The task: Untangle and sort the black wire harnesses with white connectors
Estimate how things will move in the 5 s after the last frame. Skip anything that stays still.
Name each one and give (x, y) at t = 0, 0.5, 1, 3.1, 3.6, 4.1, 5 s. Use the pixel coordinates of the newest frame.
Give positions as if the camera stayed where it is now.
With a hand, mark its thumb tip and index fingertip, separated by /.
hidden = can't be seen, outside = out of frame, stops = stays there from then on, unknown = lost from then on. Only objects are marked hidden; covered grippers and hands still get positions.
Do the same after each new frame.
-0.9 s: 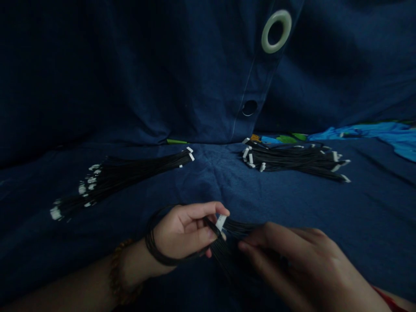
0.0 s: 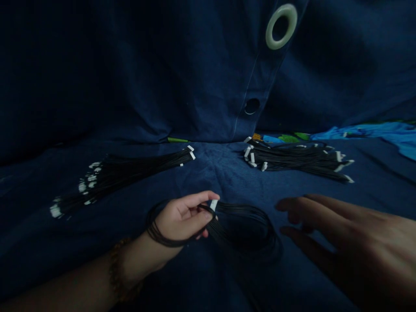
black wire harness with white connector: (214, 214) (215, 214) (218, 220) outside outside outside outside
left hand: (215, 214)/(219, 198) (215, 215)/(220, 199) (219, 220)/(223, 203) outside/(234, 268) outside/(246, 282) outside/(252, 286) outside/(259, 291)

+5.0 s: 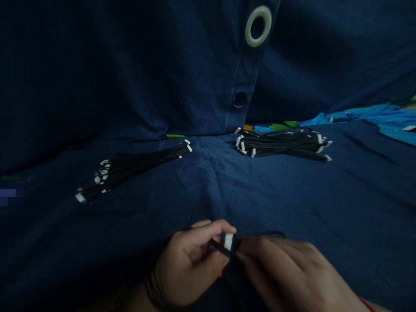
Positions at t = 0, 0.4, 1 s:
black wire harness with white connector: (229, 249) (204, 212) (218, 228)
left hand: (226, 249)/(236, 230) (206, 212)/(206, 196) (218, 232)/(223, 210)
right hand: (251, 256)/(244, 268) (284, 229)/(277, 222) (242, 257)/(225, 267)

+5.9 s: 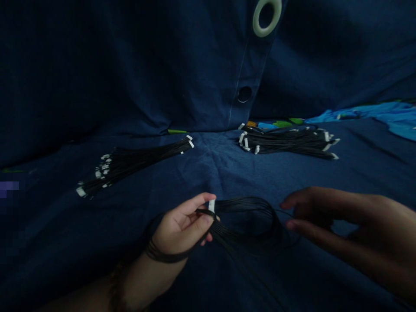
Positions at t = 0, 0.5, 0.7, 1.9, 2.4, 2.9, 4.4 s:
black wire harness with white connector: (214, 214) (215, 216) (216, 217) (224, 228) (227, 235) (228, 237) (213, 211)
left hand: (215, 216)/(213, 196) (217, 217)/(215, 198) (218, 220)/(218, 201) (227, 233)/(227, 210) (227, 235)/(231, 215) (224, 240)/(235, 219) (214, 212)/(212, 194)
right hand: (289, 228)/(285, 216) (261, 268)/(251, 277) (253, 258)/(245, 270) (274, 263)/(271, 272) (276, 255)/(261, 264) (274, 252)/(260, 265) (284, 255)/(280, 267)

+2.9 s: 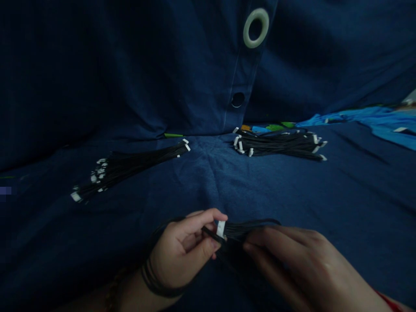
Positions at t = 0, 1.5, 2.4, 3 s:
black wire harness with white connector: (222, 236) (207, 212) (218, 228) (218, 226)
left hand: (218, 239)/(228, 219) (209, 213)/(207, 195) (219, 236)/(223, 212) (218, 233)/(222, 210)
right hand: (264, 248)/(251, 261) (274, 252)/(270, 263) (243, 257)/(237, 268) (234, 261)/(235, 277)

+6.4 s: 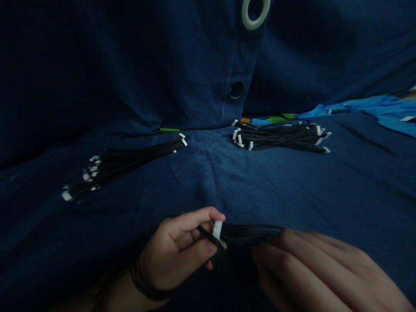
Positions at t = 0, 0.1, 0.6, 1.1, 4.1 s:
black wire harness with white connector: (218, 237) (222, 242) (214, 224) (211, 216) (210, 218)
left hand: (221, 240)/(225, 220) (224, 244)/(228, 224) (217, 229)/(217, 207) (214, 219)/(212, 198) (212, 220)/(211, 200)

